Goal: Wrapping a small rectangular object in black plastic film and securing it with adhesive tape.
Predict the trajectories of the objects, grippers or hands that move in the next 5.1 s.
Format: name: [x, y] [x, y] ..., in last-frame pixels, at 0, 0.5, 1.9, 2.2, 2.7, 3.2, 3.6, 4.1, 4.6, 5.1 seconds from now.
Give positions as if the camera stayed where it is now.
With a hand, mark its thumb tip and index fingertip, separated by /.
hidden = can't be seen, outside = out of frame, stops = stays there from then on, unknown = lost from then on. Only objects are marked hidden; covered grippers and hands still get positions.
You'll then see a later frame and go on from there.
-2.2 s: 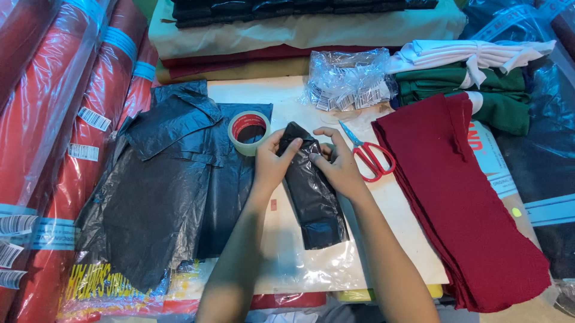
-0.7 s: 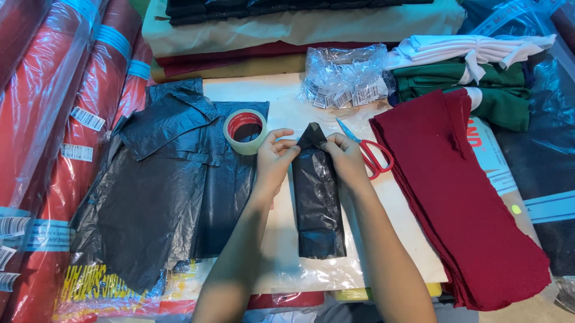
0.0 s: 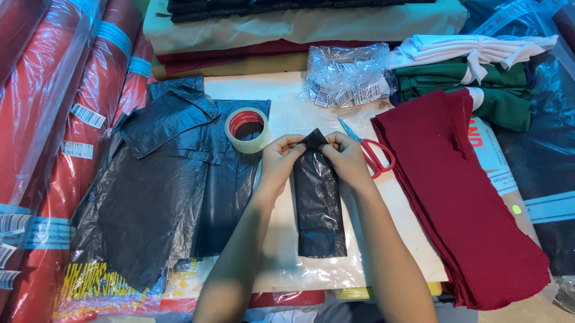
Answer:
black plastic-wrapped package: [318, 196] [320, 195] [307, 151] [305, 151] [307, 160] [326, 195] stops
left hand: [304, 146]/[306, 138] [303, 153]/[307, 146] [265, 129]/[264, 124] [264, 129]/[262, 125] [269, 129]/[266, 124] [310, 148]/[306, 140] [299, 144]/[303, 139] [298, 144]/[294, 129] [298, 143]/[294, 128] [297, 139]/[290, 123]
right hand: [321, 149]/[319, 149] [326, 148]/[321, 140] [327, 178]/[328, 177] [323, 179]/[328, 185] [328, 178]/[316, 167] [317, 151]/[321, 148] [326, 144]/[324, 146] [331, 141]/[331, 136] [334, 134]/[340, 122] [327, 143]/[328, 135]

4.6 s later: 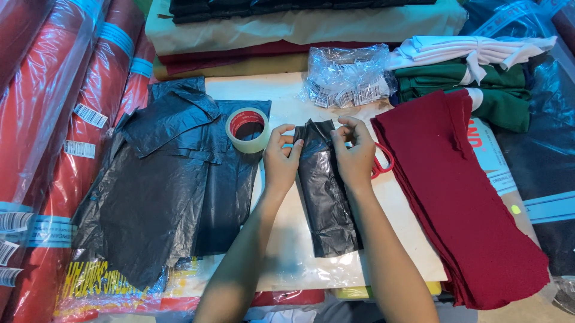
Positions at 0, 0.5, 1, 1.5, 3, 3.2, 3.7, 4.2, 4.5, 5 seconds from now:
black plastic-wrapped package: [326, 191] [323, 193] [324, 199] [324, 200] [320, 196] [322, 198] [322, 198] [324, 198] [324, 198] [322, 206]
left hand: [297, 141]/[294, 127] [297, 138]/[289, 121] [322, 148]/[317, 144] [315, 147]/[319, 151] [295, 147]/[284, 131] [295, 150]/[285, 130] [304, 149]/[302, 134] [303, 146]/[300, 124] [310, 159]/[295, 125] [310, 161]/[310, 156]
right hand: [333, 132]/[339, 121] [326, 142]/[328, 134] [325, 147]/[329, 142] [325, 145]/[322, 144] [320, 153]/[316, 144] [310, 152]/[310, 149] [311, 156]/[309, 153] [314, 146]/[317, 141] [317, 148]/[316, 137] [324, 164]/[319, 161]

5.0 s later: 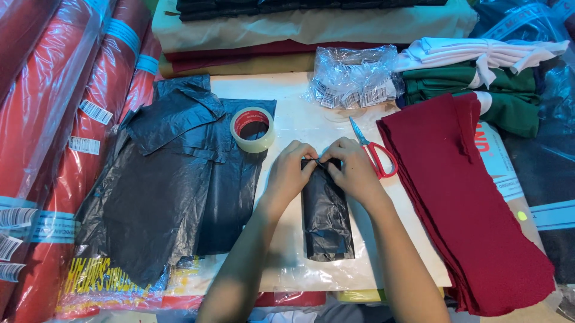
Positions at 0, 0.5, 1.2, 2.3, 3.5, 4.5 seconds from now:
black plastic-wrapped package: [326, 208] [327, 209] [323, 209] [320, 193] [320, 121] [311, 130]
left hand: [315, 163]/[315, 158] [313, 172]/[315, 162] [317, 170]/[319, 170] [318, 151]/[310, 137] [289, 139]/[287, 124] [311, 156]/[318, 152]
right hand: [329, 167]/[323, 163] [337, 177]/[325, 174] [329, 164]/[336, 158] [329, 150]/[328, 148] [322, 144]/[335, 139] [322, 154]/[321, 146]

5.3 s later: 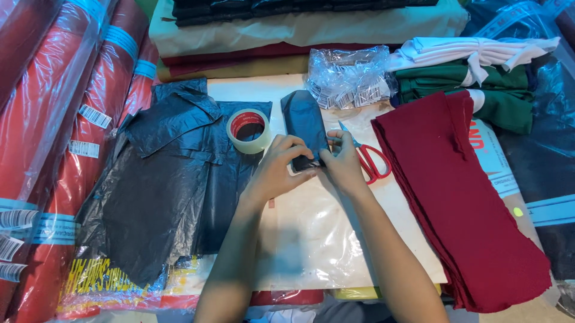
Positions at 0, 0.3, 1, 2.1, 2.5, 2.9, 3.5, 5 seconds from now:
black plastic-wrapped package: [305, 131] [306, 132] [309, 136] [311, 142] stops
roll of clear adhesive tape: [249, 131] [249, 131] [249, 131] [254, 129] [308, 130] [307, 140] [312, 136] [310, 142]
left hand: [316, 172]/[312, 158] [308, 173]/[311, 160] [311, 168]/[312, 164] [269, 133]/[258, 131] [306, 148]/[306, 141] [286, 140]/[292, 121] [327, 165]/[286, 122] [313, 159]/[294, 123]
right hand: [323, 151]/[330, 133] [318, 155]/[320, 135] [326, 155]/[321, 143] [349, 141]/[346, 138] [316, 155]/[317, 150] [318, 159]/[318, 154] [329, 150]/[321, 137] [329, 156]/[323, 154]

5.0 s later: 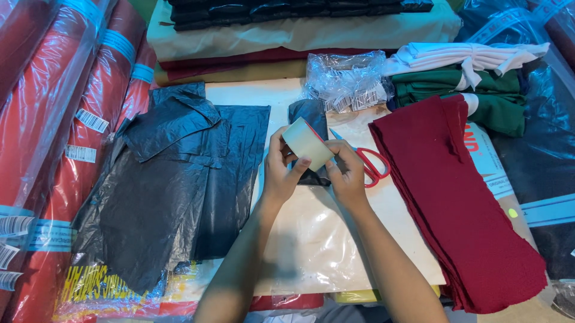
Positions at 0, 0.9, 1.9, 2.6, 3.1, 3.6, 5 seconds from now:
roll of clear adhesive tape: [308, 144] [310, 145] [327, 148] [325, 155] [323, 157] [325, 156] [331, 152]
left hand: [312, 161]/[292, 126] [316, 163]/[294, 125] [313, 159]/[310, 132] [310, 162]/[315, 146] [310, 160]/[314, 147] [301, 155]/[314, 145] [311, 166]/[313, 141]
right hand: [327, 158]/[321, 156] [329, 161]/[322, 155] [338, 155]/[349, 122] [329, 160]/[337, 125] [327, 162]/[336, 127] [328, 160]/[337, 125] [349, 153]/[350, 121]

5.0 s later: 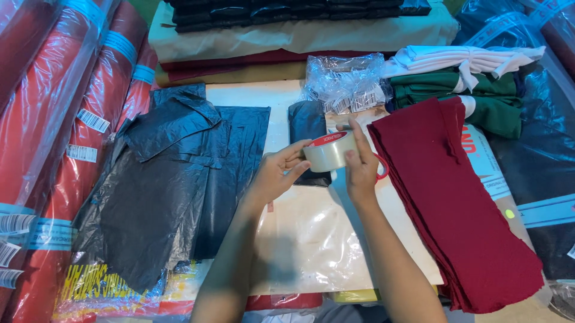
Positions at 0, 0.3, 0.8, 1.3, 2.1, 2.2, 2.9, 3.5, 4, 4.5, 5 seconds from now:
left hand: [310, 165]/[312, 140] [318, 170]/[308, 136] [311, 165]/[309, 135] [302, 157]/[307, 133] [294, 147]/[300, 137] [299, 146]/[301, 134] [298, 150]/[302, 150] [294, 151]/[300, 155] [303, 151]/[303, 148] [301, 149]/[302, 154] [298, 145]/[300, 145]
right hand: [348, 152]/[349, 121] [331, 155]/[341, 122] [336, 156]/[345, 122] [338, 156]/[347, 122] [326, 149]/[355, 126] [324, 147]/[352, 126] [310, 157]/[336, 133] [317, 155]/[343, 131] [315, 157]/[340, 133] [316, 156]/[340, 133] [333, 147]/[350, 126]

